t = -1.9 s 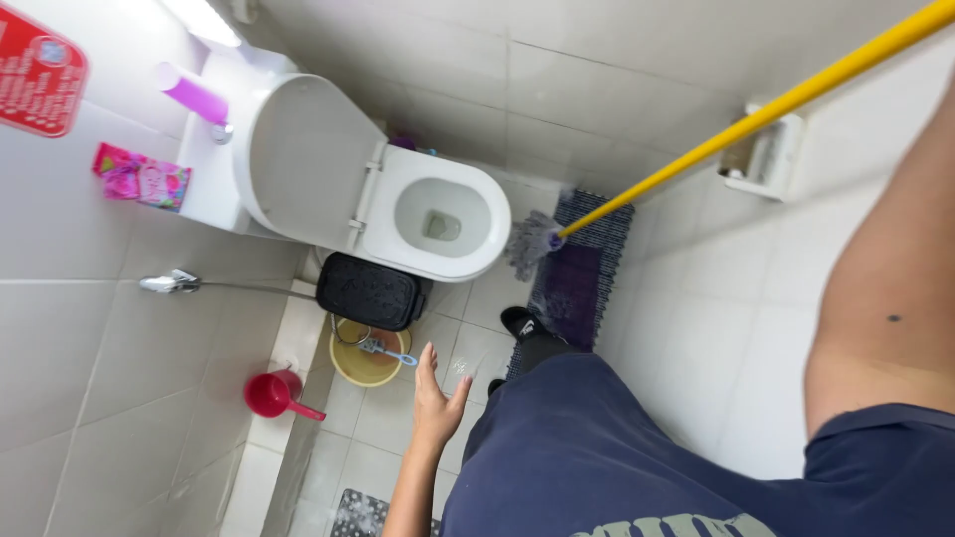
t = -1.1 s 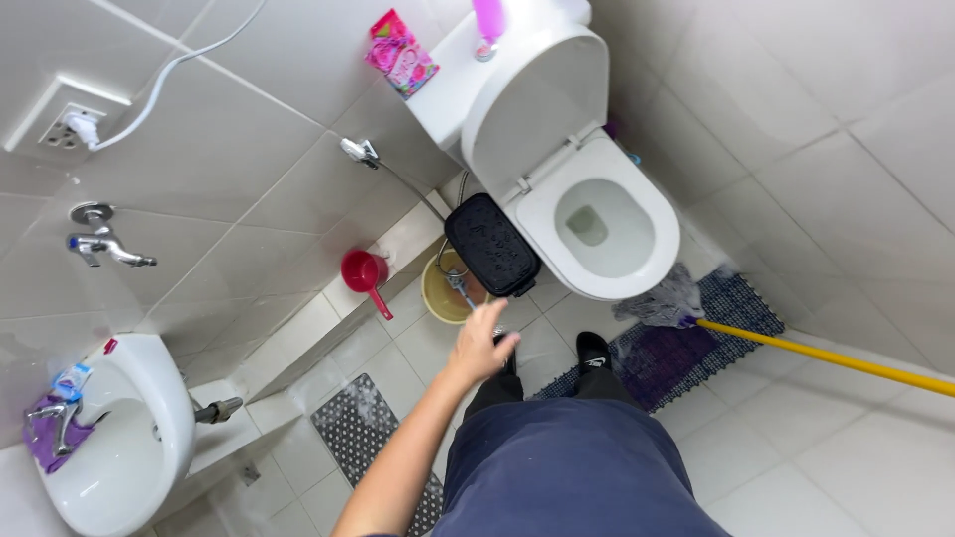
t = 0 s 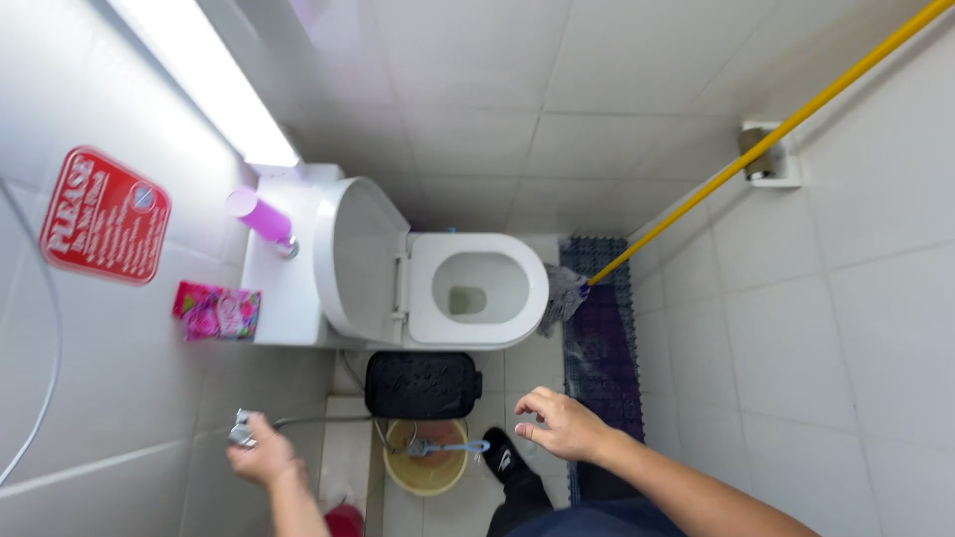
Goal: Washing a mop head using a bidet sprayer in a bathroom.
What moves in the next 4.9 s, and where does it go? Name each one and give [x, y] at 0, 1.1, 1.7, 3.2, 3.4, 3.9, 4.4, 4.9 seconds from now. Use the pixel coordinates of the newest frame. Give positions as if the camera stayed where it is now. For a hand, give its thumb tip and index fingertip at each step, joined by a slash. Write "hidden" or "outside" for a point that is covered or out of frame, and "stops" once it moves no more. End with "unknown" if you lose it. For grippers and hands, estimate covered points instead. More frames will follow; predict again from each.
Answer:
chrome bidet sprayer with hose: [242, 430] [700, 348] [696, 339] [675, 375] [638, 366] [626, 344] [647, 349] [646, 351]
left hand: [256, 416]/[252, 426] [636, 406]/[597, 366] [544, 533]/[499, 519] [573, 499]/[539, 461] [626, 439]/[591, 403] [736, 430]/[713, 400] outside [868, 474]/[848, 387]
right hand: [518, 428]/[519, 409] [656, 334]/[653, 337] [662, 336]/[664, 345] [638, 361]/[640, 370] [608, 355]/[612, 362] [596, 340]/[603, 342] [610, 334]/[616, 335] [617, 332]/[619, 337]

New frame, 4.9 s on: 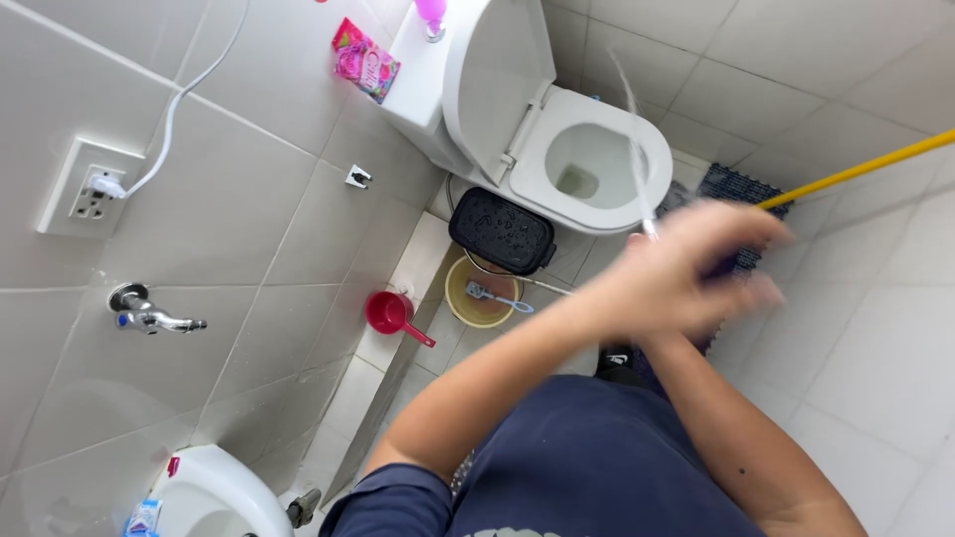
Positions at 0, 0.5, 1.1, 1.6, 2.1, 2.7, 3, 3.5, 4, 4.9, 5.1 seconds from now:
chrome bidet sprayer with hose: [646, 242] [641, 244] [635, 228] [665, 238] [693, 276] [698, 290] [699, 291] [693, 307] [654, 351] [643, 363] [638, 359]
left hand: [746, 332]/[777, 258] [635, 166]/[633, 161] [488, 190]/[483, 204] [427, 268]/[417, 266] [417, 293]/[407, 295] [424, 298]/[410, 296] [425, 299]/[412, 297] [460, 287]/[451, 282] [621, 347]/[629, 324] [620, 385]/[629, 346] [615, 385]/[622, 348]
right hand: [640, 237]/[640, 244] [620, 233]/[621, 250] [619, 220]/[623, 231] [647, 225]/[643, 238] [683, 260]/[672, 275] [690, 273]/[680, 289] [692, 276]/[682, 291] [685, 290]/[673, 304] [650, 331]/[632, 329] [628, 369]/[631, 356] [619, 365]/[622, 354]

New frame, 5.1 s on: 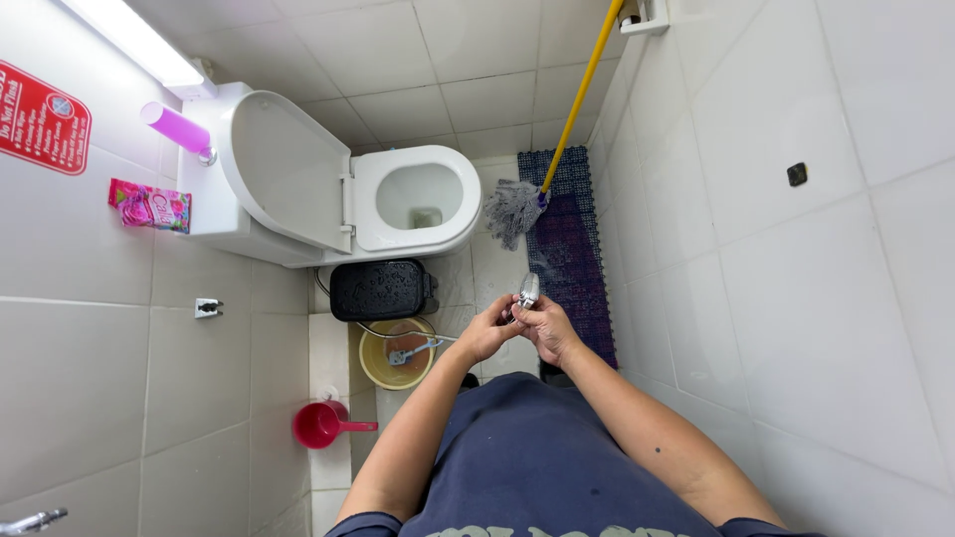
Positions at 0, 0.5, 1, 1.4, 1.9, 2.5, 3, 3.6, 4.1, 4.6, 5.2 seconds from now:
chrome bidet sprayer with hose: [528, 292] [509, 305] stops
left hand: [524, 324]/[515, 295] [500, 335]/[496, 304] [501, 340]/[496, 307] [503, 340]/[496, 306] [503, 340]/[495, 308] [501, 339]/[494, 312] [497, 336]/[490, 317] stops
right hand: [516, 306]/[515, 298] [495, 314]/[495, 306] [494, 320]/[495, 309] [494, 320]/[495, 311] [493, 319]/[494, 310] [491, 321]/[492, 312] [490, 322]/[489, 317] stops

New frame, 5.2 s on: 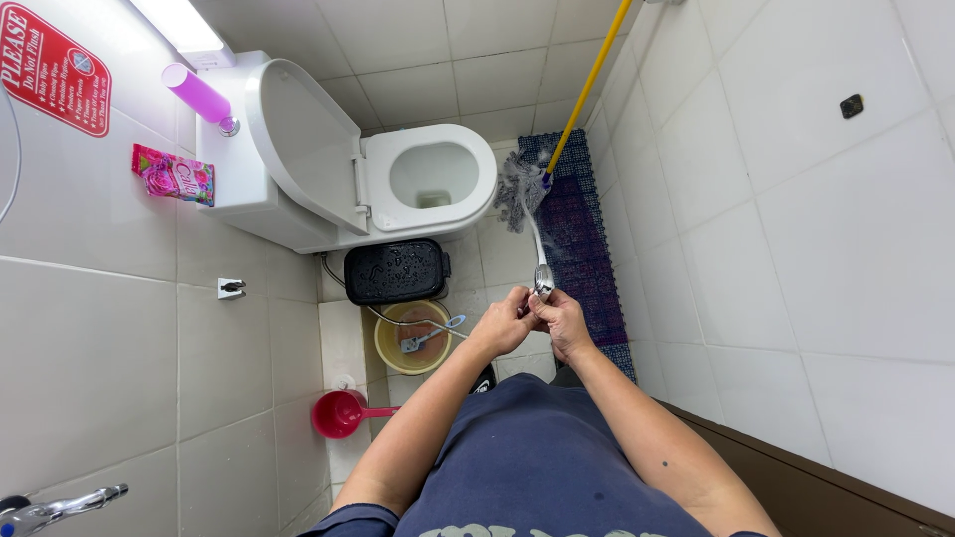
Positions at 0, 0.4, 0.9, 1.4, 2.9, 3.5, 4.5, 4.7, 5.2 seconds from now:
chrome bidet sprayer with hose: [543, 283] [537, 286] [540, 287] [539, 289] [541, 284] [539, 283] [550, 279] [550, 277] [563, 268]
left hand: [540, 309]/[528, 299] [538, 312]/[528, 300] [538, 315]/[531, 297] [537, 312]/[528, 303] [540, 308]/[530, 300] [539, 307]/[527, 298] [545, 303]/[537, 291] [544, 304]/[535, 288] [559, 295]/[551, 273]
right hand: [532, 296]/[530, 298] [528, 299]/[526, 301] [529, 302]/[529, 303] [531, 300]/[527, 303] [532, 295]/[528, 300] [532, 294]/[528, 300] [539, 291]/[535, 293] [538, 293]/[535, 290] [549, 284]/[549, 280]

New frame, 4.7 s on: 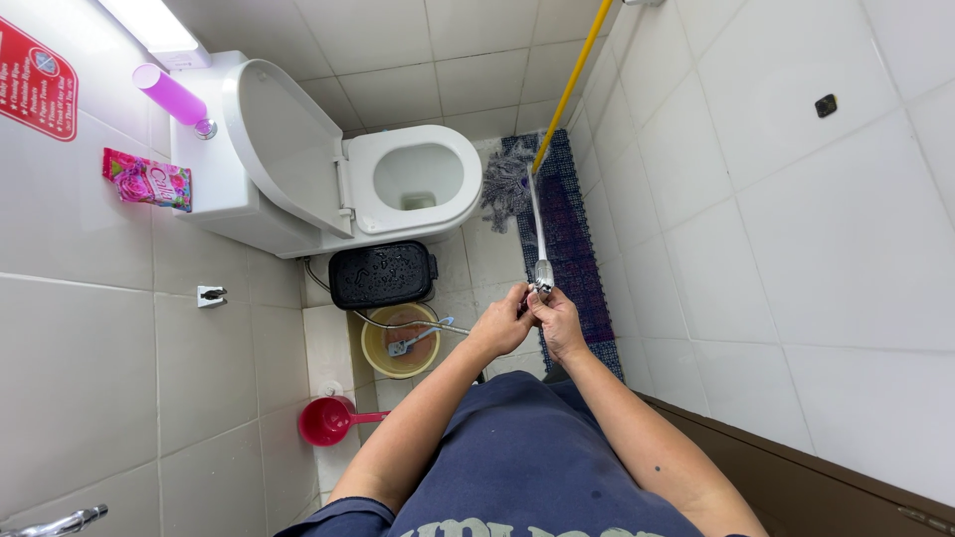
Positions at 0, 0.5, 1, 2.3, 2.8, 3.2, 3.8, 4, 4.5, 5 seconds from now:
chrome bidet sprayer with hose: [543, 277] [556, 268] [573, 259] [537, 290] [542, 283] [544, 273] [551, 264] [557, 261] [565, 238] [566, 251]
left hand: [537, 305]/[528, 289] [552, 295]/[543, 273] [569, 284]/[556, 267] [537, 317]/[524, 303] [539, 307]/[526, 295] [543, 309]/[525, 280] [542, 303]/[530, 287] [547, 301]/[534, 284] [547, 286]/[535, 272] [545, 291]/[540, 282]
right hand: [532, 294]/[527, 291] [541, 284]/[542, 280] [560, 274]/[557, 274] [535, 300]/[526, 299] [536, 291]/[529, 291] [541, 282]/[531, 283] [548, 276]/[539, 274] [551, 272]/[542, 270] [558, 251]/[550, 250] [559, 263]/[552, 259]

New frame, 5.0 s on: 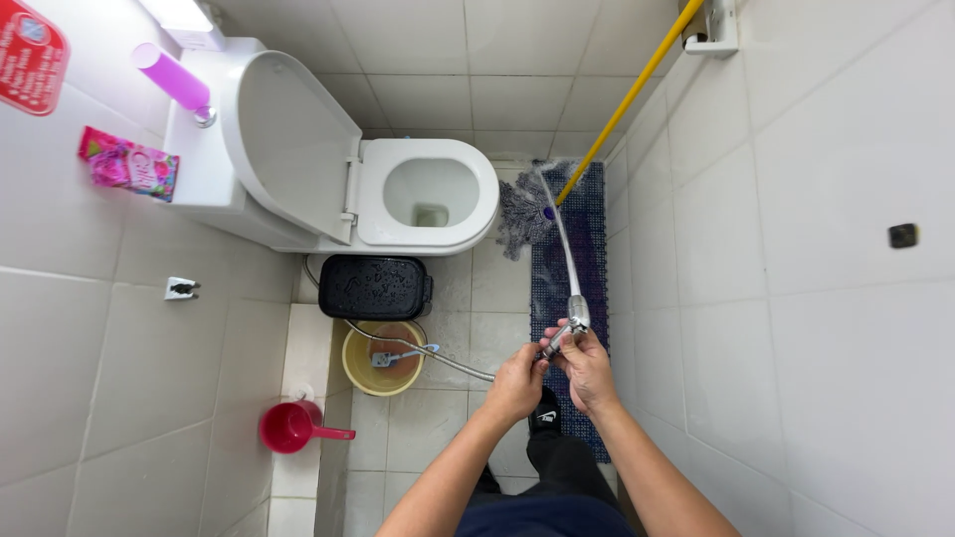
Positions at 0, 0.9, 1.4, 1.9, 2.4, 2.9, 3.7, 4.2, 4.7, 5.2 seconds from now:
chrome bidet sprayer with hose: [576, 318] [570, 290] [571, 280] [572, 286] [579, 285] [573, 286] [566, 285] stops
left hand: [543, 358]/[539, 346] [522, 338]/[518, 320] [517, 337]/[519, 320] [518, 349]/[524, 337] stops
right hand: [566, 330]/[559, 321] [560, 304]/[558, 292] [580, 290]/[564, 280] [588, 290]/[566, 285] [594, 293]/[572, 286] [589, 294]/[566, 286] [583, 293]/[559, 286] [567, 304]/[559, 290] [566, 302]/[556, 292] [569, 297]/[557, 291]

